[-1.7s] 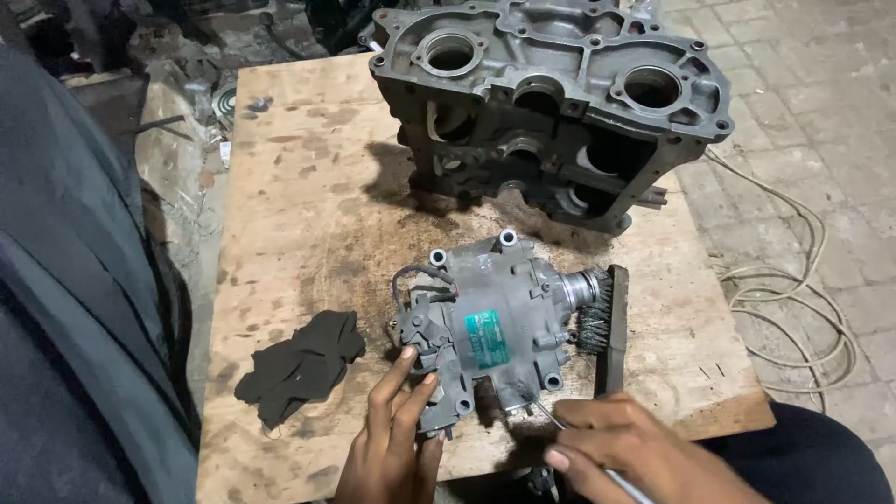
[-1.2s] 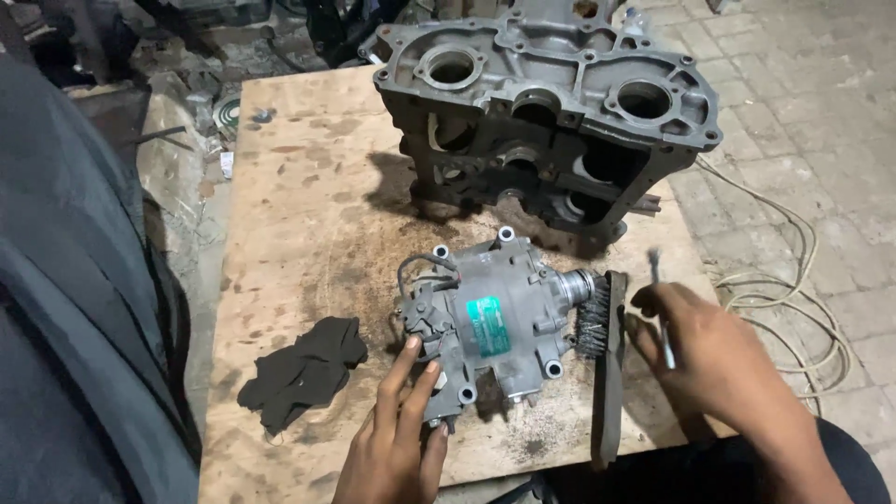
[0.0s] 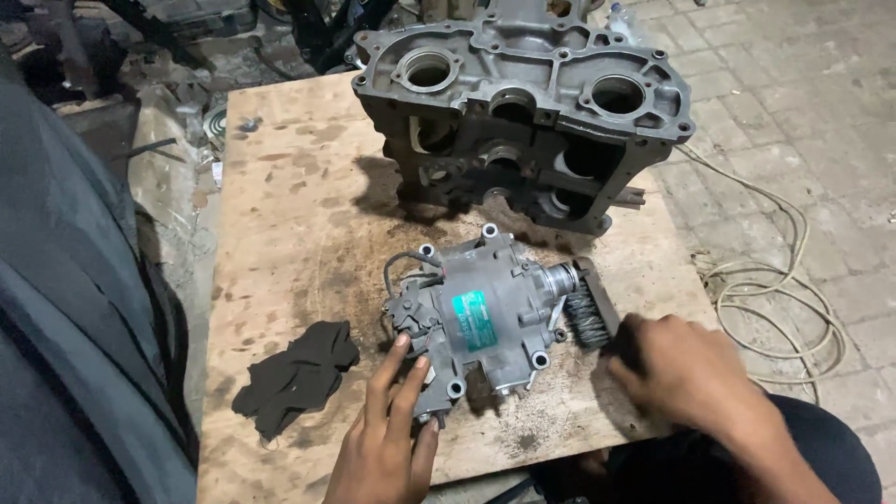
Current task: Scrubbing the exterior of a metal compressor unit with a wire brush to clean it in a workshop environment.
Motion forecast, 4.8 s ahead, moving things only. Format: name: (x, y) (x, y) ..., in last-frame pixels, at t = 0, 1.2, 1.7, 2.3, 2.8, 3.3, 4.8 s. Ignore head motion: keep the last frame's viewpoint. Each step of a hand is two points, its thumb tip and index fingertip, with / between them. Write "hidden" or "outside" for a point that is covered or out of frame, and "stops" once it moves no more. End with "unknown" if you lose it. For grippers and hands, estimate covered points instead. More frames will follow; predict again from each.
wooden-handled wire brush: (599, 319) (571, 352) (645, 355) (538, 380) (506, 417) (580, 361) (655, 373)
grey compressor with teal label: (475, 318) (473, 316) (478, 317) (476, 326) (475, 328) (474, 338) (478, 324)
left hand: (433, 432)/(423, 362) (431, 432)/(421, 363) (433, 430)/(427, 362) (434, 437)/(429, 372) (431, 439)/(427, 381) (432, 448)/(424, 390) (438, 433)/(427, 369)
right hand: (615, 370)/(638, 359) (622, 369)/(606, 300) (687, 206)/(701, 254) (544, 245)/(559, 243) (507, 286)/(540, 318) (592, 238)/(628, 295) (671, 272)/(692, 313)

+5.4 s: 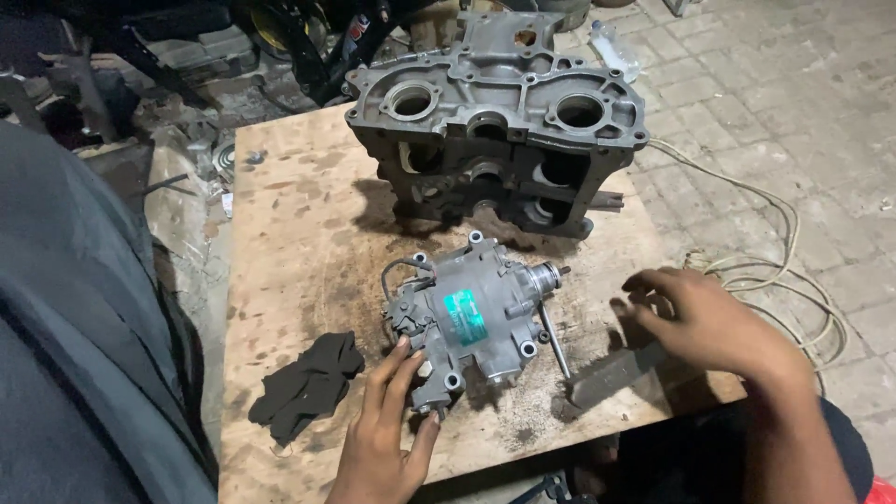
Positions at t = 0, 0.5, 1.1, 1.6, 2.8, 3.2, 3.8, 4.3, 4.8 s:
wooden-handled wire brush: (623, 370) (627, 396) (626, 397) (667, 395) (602, 277) (559, 300) (559, 315) (522, 382) (571, 294)
grey compressor with teal label: (466, 316) (462, 316) (461, 315) (464, 319) (495, 321) (479, 329) (486, 332) (485, 328) (491, 332)
left hand: (432, 423)/(420, 356) (428, 424)/(417, 357) (430, 423)/(416, 354) (448, 424)/(391, 350) (489, 429)/(452, 282) (486, 420)/(463, 287) (475, 415)/(467, 288) (485, 410)/(470, 287) (486, 419)/(469, 289)
right hand: (643, 316)/(636, 293) (663, 372)/(642, 338) (673, 408)/(651, 370) (668, 385)/(640, 361) (638, 240)/(647, 250) (590, 253)/(592, 248) (583, 264)/(591, 269) (531, 332)/(543, 323) (594, 248)/(613, 260)

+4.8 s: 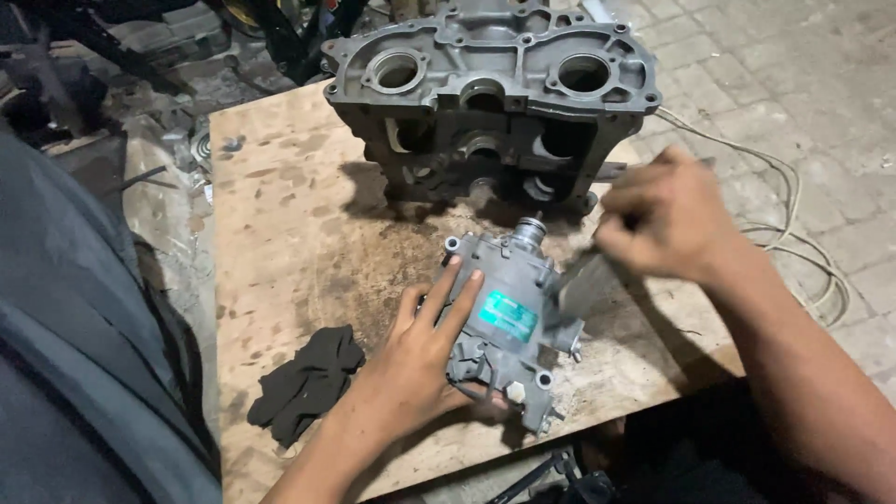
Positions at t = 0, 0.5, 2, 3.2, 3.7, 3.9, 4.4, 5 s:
wooden-handled wire brush: (588, 276) (555, 365) (594, 292) (641, 277) (664, 272) (611, 324) (649, 240) (618, 295)
grey compressor with teal label: (504, 319) (507, 316) (520, 319) stops
left hand: (502, 410)/(478, 275) (504, 399)/(486, 274) (515, 401)/(495, 278) (522, 400)/(496, 281) (520, 392)/(497, 279) (514, 394)/(502, 281) stops
right hand: (613, 225)/(633, 238) (559, 314)/(562, 305) (618, 240)/(628, 241) (671, 249)/(683, 276) (701, 237)/(718, 258) (644, 290)/(645, 302) (707, 212)/(720, 235) (667, 252)/(682, 265)

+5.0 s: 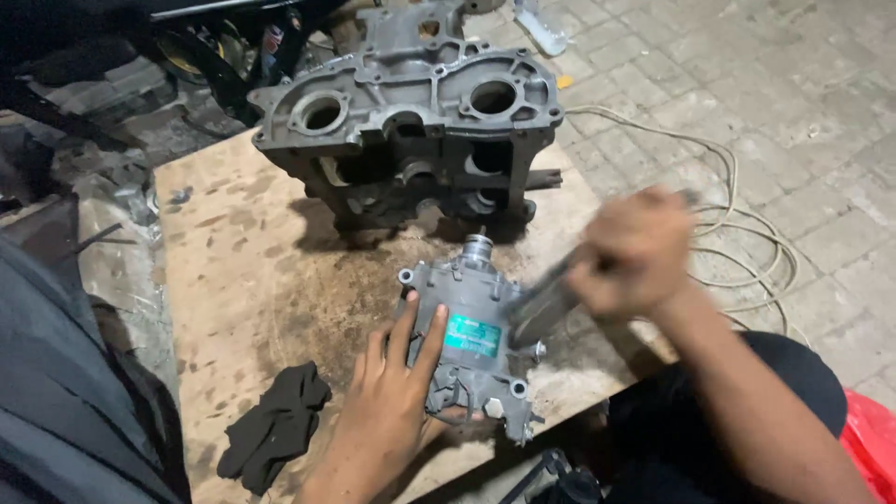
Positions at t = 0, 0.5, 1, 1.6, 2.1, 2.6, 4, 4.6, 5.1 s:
wooden-handled wire brush: (546, 305) (538, 335) (526, 372) (523, 383) (555, 275) (523, 377) (545, 288) (575, 230) (597, 224)
left hand: (475, 415)/(443, 311) (474, 415)/(445, 310) (470, 419)/(445, 314) (475, 420)/(453, 314) (481, 427)/(452, 315) (479, 424)/(454, 313) (487, 416)/(450, 308) (496, 417)/(449, 306) outside/(480, 433)
right hand: (583, 259)/(598, 269) (558, 279)/(565, 277) (533, 314)/(554, 316) (528, 331)/(545, 323) (573, 222)/(588, 230) (514, 330)/(541, 323) (562, 231)/(581, 230) (603, 191)/(606, 195) (638, 175)/(655, 199)

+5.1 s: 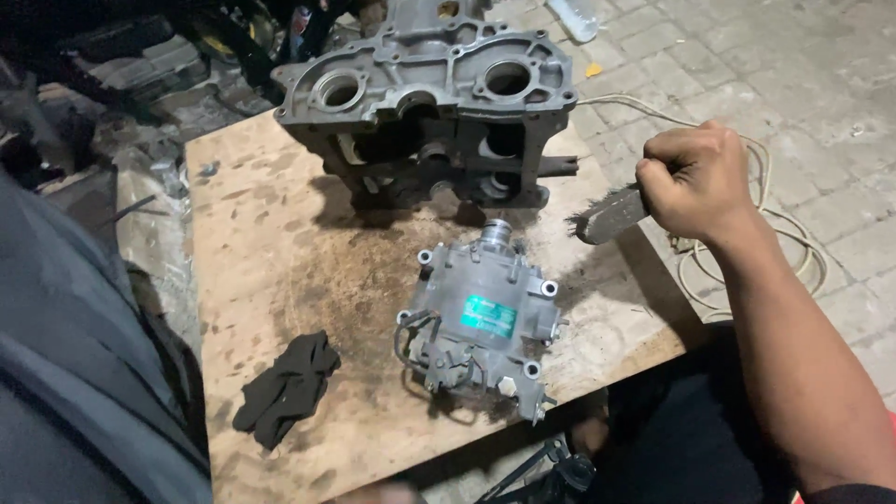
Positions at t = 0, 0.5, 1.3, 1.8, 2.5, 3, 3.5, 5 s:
wooden-handled wire brush: (616, 214) (612, 220) (578, 241) (573, 247) (546, 231) (531, 234) (544, 258) (544, 258)
right hand: (660, 166)/(676, 190) (647, 176)/(659, 196) (609, 189)/(620, 205) (603, 195)/(620, 217) (559, 241)/(588, 229) (558, 281)/(557, 263) (568, 337)/(572, 320) (569, 339)/(569, 352)

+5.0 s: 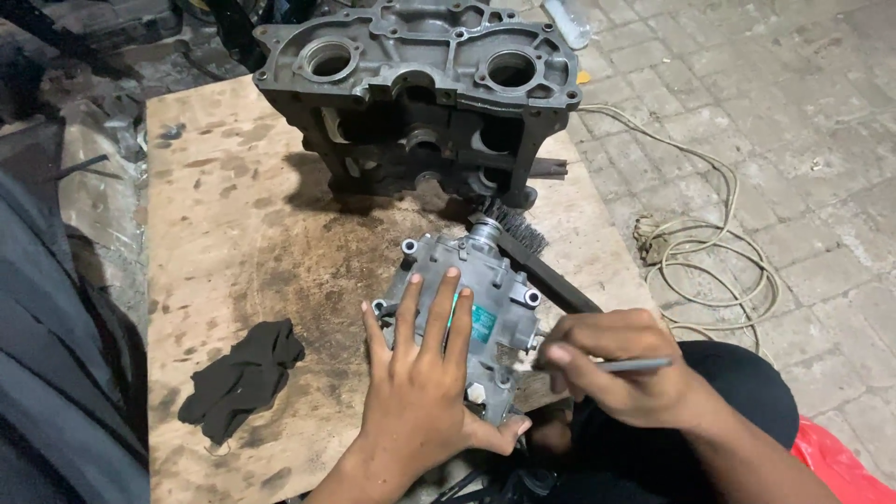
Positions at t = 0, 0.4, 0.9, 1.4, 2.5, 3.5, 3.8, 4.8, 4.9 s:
thin metal rod tool: (616, 365) (615, 364) (613, 327) (597, 323) (584, 326) (584, 319) (590, 334) (549, 299) (605, 334)
left hand: (532, 421)/(466, 293) (535, 423)/(468, 295) (538, 428)/(470, 297) (538, 428)/(469, 294) (543, 431)/(472, 296) (544, 429)/(471, 296) (542, 431)/(473, 304) (548, 438)/(481, 306) (549, 439)/(483, 307)
right hand: (555, 347)/(553, 360) (546, 317)/(548, 328) (567, 292)/(580, 323) (540, 309)/(567, 327) (533, 296)/(548, 323) (526, 312)/(551, 331) (523, 308)/(544, 326) (525, 301)/(550, 325) (542, 307)/(557, 332)

